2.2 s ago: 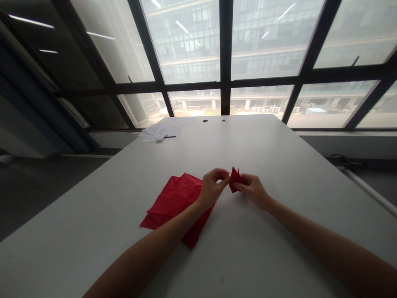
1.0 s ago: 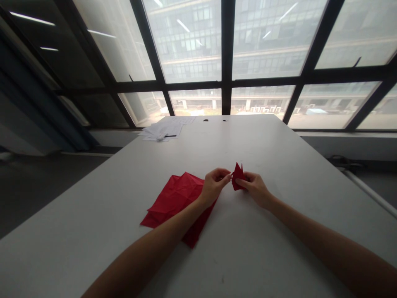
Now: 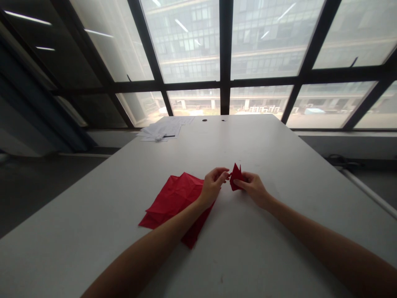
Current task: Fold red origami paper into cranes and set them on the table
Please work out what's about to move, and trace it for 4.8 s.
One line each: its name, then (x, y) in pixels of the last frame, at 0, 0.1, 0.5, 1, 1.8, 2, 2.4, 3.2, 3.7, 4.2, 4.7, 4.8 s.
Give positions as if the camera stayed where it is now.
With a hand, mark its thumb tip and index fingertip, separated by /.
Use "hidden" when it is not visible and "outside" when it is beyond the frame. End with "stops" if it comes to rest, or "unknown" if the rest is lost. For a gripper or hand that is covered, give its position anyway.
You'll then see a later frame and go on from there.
left hand: (229, 173)/(229, 171) (227, 171)/(230, 172) (233, 177)/(232, 178) (229, 174)/(227, 179) (230, 178)/(228, 174) (232, 178)/(232, 173) (232, 178)/(230, 170) (229, 175)/(228, 172) (230, 177)/(223, 169) (231, 178)/(229, 169) (232, 179)/(231, 175) (233, 179)/(233, 176)
right hand: (234, 180)/(233, 179) (234, 181)/(233, 179) (232, 182)/(231, 182) (232, 181)/(228, 179) (235, 177)/(237, 173) (235, 176)/(238, 177) (236, 177)/(238, 176) (234, 178)/(237, 170) (234, 179)/(237, 171) (234, 178)/(233, 168) stops

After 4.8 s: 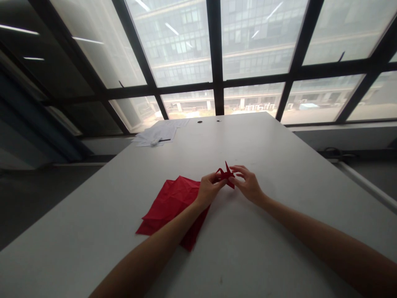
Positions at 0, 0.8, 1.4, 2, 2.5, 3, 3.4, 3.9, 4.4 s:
right hand: (230, 178)/(229, 170) (230, 177)/(230, 179) (230, 177)/(231, 181) (229, 178)/(231, 181) (230, 174)/(230, 180) (230, 175)/(231, 180) (231, 173)/(232, 178) (232, 173)/(229, 174) (236, 168)/(235, 170)

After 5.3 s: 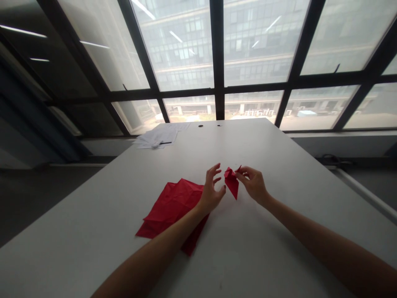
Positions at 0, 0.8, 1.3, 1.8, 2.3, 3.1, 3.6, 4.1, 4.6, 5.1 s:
red origami crane: (232, 181) (240, 153) stops
red origami paper sheet: (182, 212) (182, 212) (182, 212) (182, 212) (182, 212) (183, 214) (211, 211) (243, 209) (242, 201) (241, 202)
red origami paper sheet: (164, 216) (164, 216) (164, 216) (164, 216) (164, 216) (165, 216) (172, 215) (143, 243) stops
left hand: (226, 186)/(220, 166) (213, 179)/(210, 168) (211, 178)/(208, 167) (211, 177)/(209, 168) (210, 175)/(209, 167) (188, 192)/(192, 185) (183, 194)/(181, 185) (206, 171)/(210, 169) (214, 174)/(218, 171) (227, 206)/(229, 186)
right hand: (235, 173)/(235, 173) (240, 148)/(243, 148) (247, 151)/(247, 148) (238, 159)/(239, 153) (244, 156)/(245, 148) (202, 220)/(193, 209) (231, 214)/(220, 207) (248, 195)/(242, 194) (247, 189)/(241, 186) (255, 178)/(248, 172)

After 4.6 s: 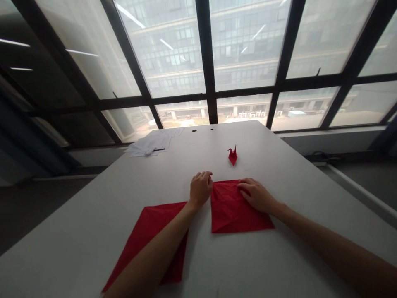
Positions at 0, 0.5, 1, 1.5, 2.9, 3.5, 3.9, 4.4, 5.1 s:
red origami paper sheet: (238, 204) (237, 205) (236, 208) (235, 204) (236, 203) (232, 204) (231, 201) (237, 211) (236, 214)
left hand: (209, 178)/(213, 175) (223, 210)/(224, 189) unknown
right hand: (242, 191)/(236, 188) (249, 179)/(242, 174) (249, 184)/(245, 177) (246, 180)/(242, 175) (241, 206)/(235, 187) (242, 195)/(239, 195) (244, 188)/(243, 185) (244, 181)/(239, 180) (254, 174)/(243, 177)

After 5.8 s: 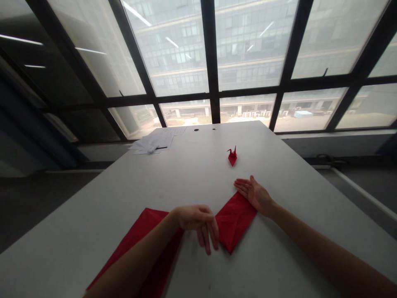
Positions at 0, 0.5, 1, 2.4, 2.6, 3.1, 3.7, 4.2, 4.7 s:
red origami paper sheet: (234, 220) (232, 207) (231, 206) (232, 199) (232, 198) (232, 194) (232, 206) stops
left hand: (217, 217)/(219, 241) (228, 219)/(234, 207) (209, 186)/(216, 189) (219, 202)/(219, 188) (217, 198)/(219, 188) (210, 185)/(210, 186) (228, 217)/(235, 200) (229, 218)/(235, 198) (223, 221)/(222, 197)
right hand: (250, 175)/(239, 181) (246, 181)/(243, 183) (232, 205)/(230, 194) (245, 188)/(241, 192) (247, 187)/(244, 191) (248, 181)/(249, 175) (248, 182)/(244, 178) (259, 175)/(251, 176) (257, 176)/(250, 177)

